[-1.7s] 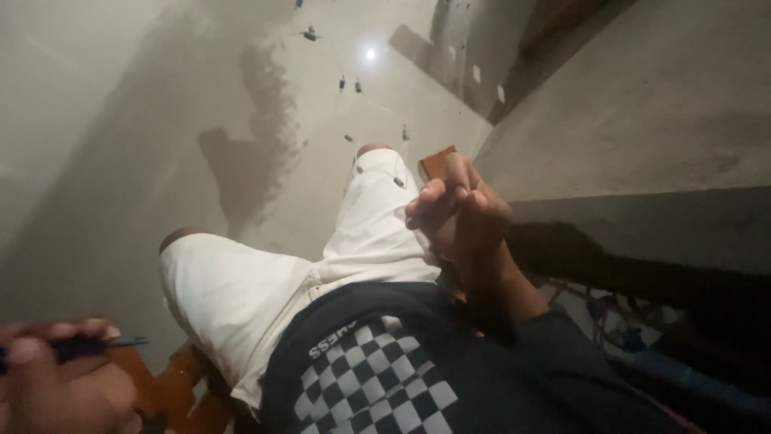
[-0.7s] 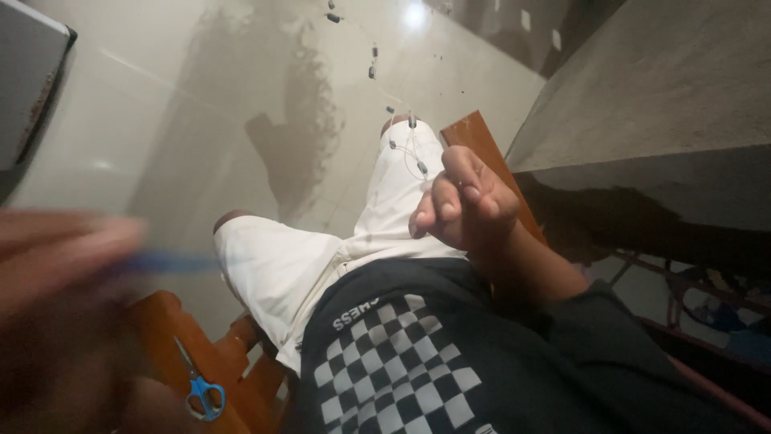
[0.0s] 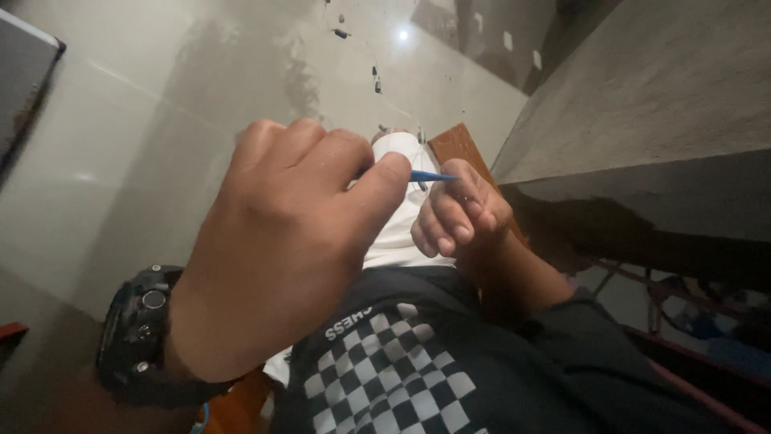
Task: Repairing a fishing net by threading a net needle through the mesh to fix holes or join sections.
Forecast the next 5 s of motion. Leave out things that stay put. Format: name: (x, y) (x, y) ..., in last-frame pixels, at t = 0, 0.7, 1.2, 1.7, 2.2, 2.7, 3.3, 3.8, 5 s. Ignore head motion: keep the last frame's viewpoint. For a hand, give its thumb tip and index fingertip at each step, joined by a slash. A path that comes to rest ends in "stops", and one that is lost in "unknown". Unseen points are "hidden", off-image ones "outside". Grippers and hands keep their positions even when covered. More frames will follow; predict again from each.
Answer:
blue net needle: (412, 176) (463, 222) (437, 255) (495, 335) (394, 276) (355, 253) (270, 327) (287, 361) outside
fishing net with weighted line: (416, 147) (350, 105) (363, 166) (343, 167) (350, 162) (352, 161) (351, 166) (352, 165) (358, 171)
left hand: (369, 173)/(378, 184) (451, 236)/(443, 230) (504, 336)/(525, 313) (493, 358)/(500, 317) (397, 301)/(380, 286) (359, 271)/(356, 244) (294, 328)/(290, 311) (323, 357)/(340, 347) outside
right hand: (489, 224)/(477, 213) (477, 234)/(466, 232) (411, 225)/(417, 211) (406, 208)/(413, 204) (419, 211)/(421, 201) (413, 217)/(420, 205) (415, 213)/(422, 206) (415, 216)/(419, 205) (424, 223)/(425, 214)

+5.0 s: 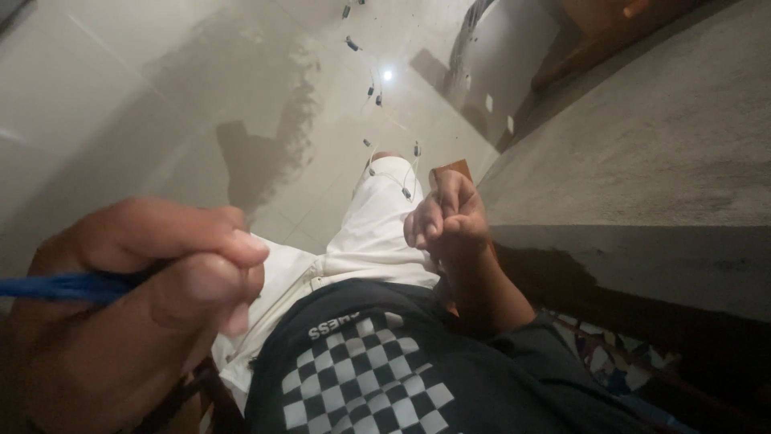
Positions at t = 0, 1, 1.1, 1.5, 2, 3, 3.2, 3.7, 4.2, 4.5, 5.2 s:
blue net needle: (78, 287) (242, 335) (243, 357) (235, 380) (201, 190) (419, 194) (422, 202) (416, 197) (447, 186) (445, 176) (424, 176)
fishing net with weighted line: (398, 169) (403, 163) (402, 158) (403, 150) (418, 157) (415, 149) (413, 152) (410, 150) (390, 98) (393, 93) (401, 116)
left hand: (1, 298)/(53, 279) (249, 415)/(288, 408) (260, 432)/(303, 427) (306, 368)/(333, 363) (235, 190)/(214, 172) (422, 199)/(423, 187) (425, 201)/(423, 190) (419, 199)/(419, 186) (431, 181)/(442, 152) (466, 192)/(466, 155) (432, 179)/(434, 169)
right hand: (450, 226)/(451, 219) (456, 195)/(451, 195) (459, 194)/(454, 196) (466, 186)/(465, 191) (471, 213)/(469, 214) (474, 225)/(464, 224) (474, 225)/(466, 224) (476, 226)/(466, 223) (456, 215)/(452, 211) (462, 206)/(458, 210) (459, 193)/(459, 191)

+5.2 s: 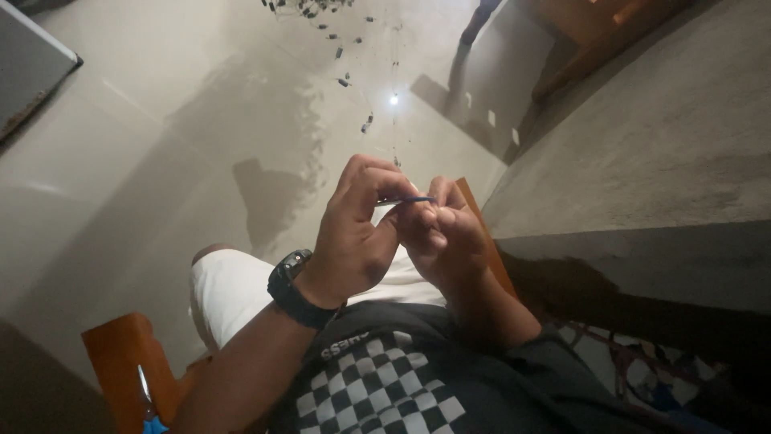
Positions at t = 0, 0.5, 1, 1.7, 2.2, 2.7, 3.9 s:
blue net needle: (407, 200) (374, 227) (333, 314) (384, 295) (335, 227) (205, 346) (275, 382)
fishing net with weighted line: (383, 147) (349, 137) (370, 175) (357, 187) (368, 181) (354, 185) (365, 185)
left hand: (416, 202)/(416, 193) (389, 236)/(378, 214) (346, 314)/(348, 302) (393, 272)/(377, 266) (346, 235)/(337, 208) (229, 344)/(242, 321) (295, 384)/(314, 362)
right hand: (445, 213)/(444, 210) (435, 234)/(434, 234) (422, 215)/(423, 218) (421, 229)/(419, 230) (422, 228)/(419, 231) (409, 230)/(409, 235) (418, 236)/(419, 238)

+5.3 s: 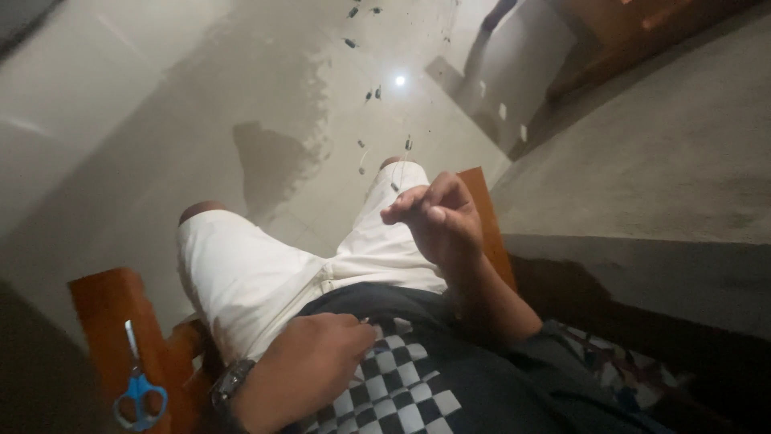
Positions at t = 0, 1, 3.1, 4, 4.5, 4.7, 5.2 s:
blue net needle: (371, 325) (327, 379) hidden hidden hidden hidden hidden
blue-handled scissors: (137, 379) (137, 379) (140, 377) (389, 233) (402, 215) stops
fishing net with weighted line: (385, 163) (367, 139) (378, 179) (418, 173) stops
left hand: (358, 349)/(360, 358) (333, 375)/(343, 372) (152, 403)/(149, 394) (368, 250)/(372, 231) (375, 222)/(388, 207) (375, 222)/(387, 207) (366, 225)/(379, 212)
right hand: (430, 212)/(428, 213) (390, 181)/(397, 189) (458, 168)/(469, 187) (466, 186)/(472, 197) (472, 192)/(477, 202) (471, 193)/(478, 202) (466, 190)/(473, 199)

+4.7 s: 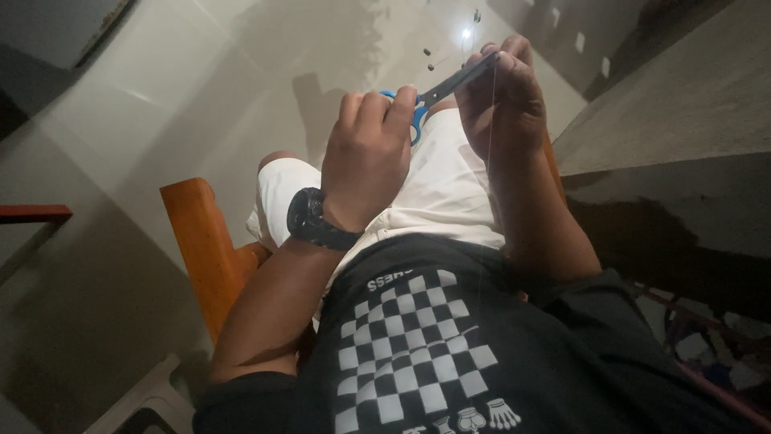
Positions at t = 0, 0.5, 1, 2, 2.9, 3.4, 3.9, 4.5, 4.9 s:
blue-handled scissors: (428, 99) (424, 100) (193, 272) (208, 275) stops
fishing net with weighted line: (440, 53) (444, 49) (456, 22) (378, 50) (369, 93) (389, 79) (424, 76) (360, 97) (338, 94)
left hand: (402, 114)/(411, 91) (391, 113)/(402, 95) (201, 285)/(189, 276) (452, 87)/(441, 97) (390, 139)/(386, 140) (406, 135)/(402, 125) (408, 274)/(417, 265) (339, 201)/(321, 200) (311, 189)/(306, 186)
right hand: (499, 60)/(508, 74) (493, 59)/(502, 72) (551, 33)/(539, 29) (543, 51)/(527, 57) (475, 81)/(459, 71) (514, 100)/(508, 91) (495, 96)/(492, 94) (393, 103)/(376, 122) (389, 65)/(367, 89)

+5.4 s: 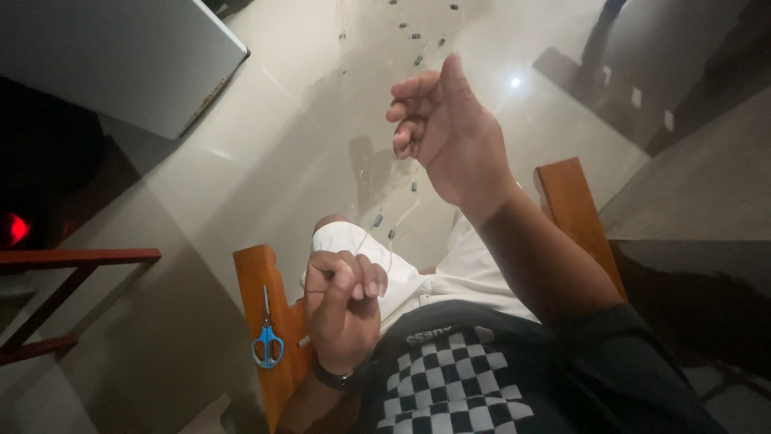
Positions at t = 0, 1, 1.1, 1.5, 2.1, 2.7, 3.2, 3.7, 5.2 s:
fishing net with weighted line: (392, 199) (340, 181) (330, 185) (317, 188) (334, 192) (342, 182) (351, 183) (353, 177) (417, 155)
left hand: (350, 270)/(348, 280) (331, 238)/(325, 230) (326, 244)/(319, 238) (322, 268)/(313, 262) (338, 275)/(329, 266) (341, 263)/(335, 255) (366, 266)/(353, 261) (365, 262)/(358, 254) (426, 250)/(418, 245)
right hand: (456, 63)/(399, 94) (502, 67)/(502, 97) (490, 70)/(473, 92) (434, 78)/(427, 91) (371, 132)/(347, 132) (456, 134)/(445, 133) (427, 136)/(420, 154) (412, 194)/(429, 153) (476, 212)/(474, 199)

